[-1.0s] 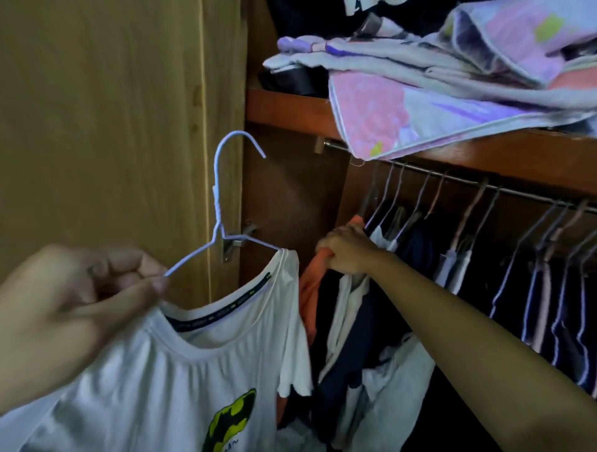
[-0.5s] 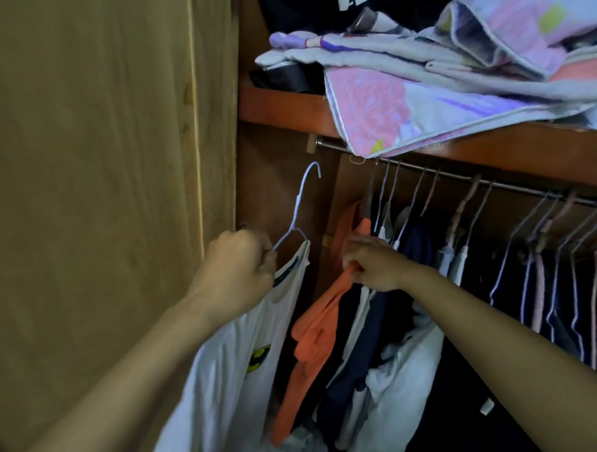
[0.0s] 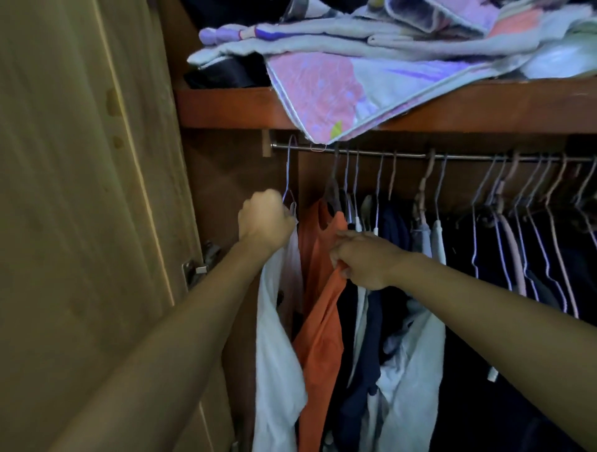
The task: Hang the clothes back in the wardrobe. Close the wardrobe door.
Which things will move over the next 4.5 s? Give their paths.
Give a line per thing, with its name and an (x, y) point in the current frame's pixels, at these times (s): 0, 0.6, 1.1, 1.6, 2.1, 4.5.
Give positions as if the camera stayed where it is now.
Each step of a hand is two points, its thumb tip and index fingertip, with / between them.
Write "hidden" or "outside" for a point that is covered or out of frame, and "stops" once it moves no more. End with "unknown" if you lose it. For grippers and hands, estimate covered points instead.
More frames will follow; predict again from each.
white T-shirt on a light blue hanger: (278, 336) (279, 324) (276, 327) (284, 379) (284, 379) hidden
orange shirt on a hanger: (321, 322) (313, 310) (304, 320) (326, 390) outside hidden
wooden wardrobe door with a sticker: (75, 242) (75, 242) (75, 242) (75, 242) (75, 242) (299, 205)
left hand: (281, 206)/(277, 215) (297, 205)/(294, 208) (285, 215)/(276, 217) (287, 325)/(278, 291) unknown
right hand: (340, 268)/(337, 268) (333, 270)/(334, 272) (318, 275)/(312, 266) (348, 327)/(341, 308) unknown

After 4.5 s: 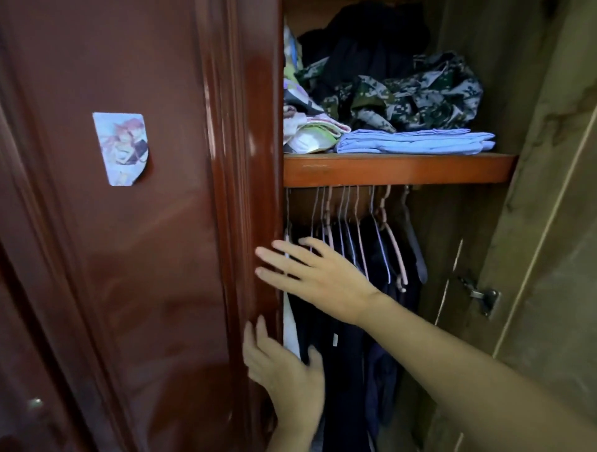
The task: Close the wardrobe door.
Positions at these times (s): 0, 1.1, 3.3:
wooden wardrobe door with a sticker: (159, 242) hidden (149, 209)
plain wooden wardrobe door: (555, 280) outside (420, 200)
left hand: (314, 349)/(262, 315) outside (293, 262)/(333, 232)
right hand: (303, 278)/(265, 259) outside (285, 336)/(325, 323)

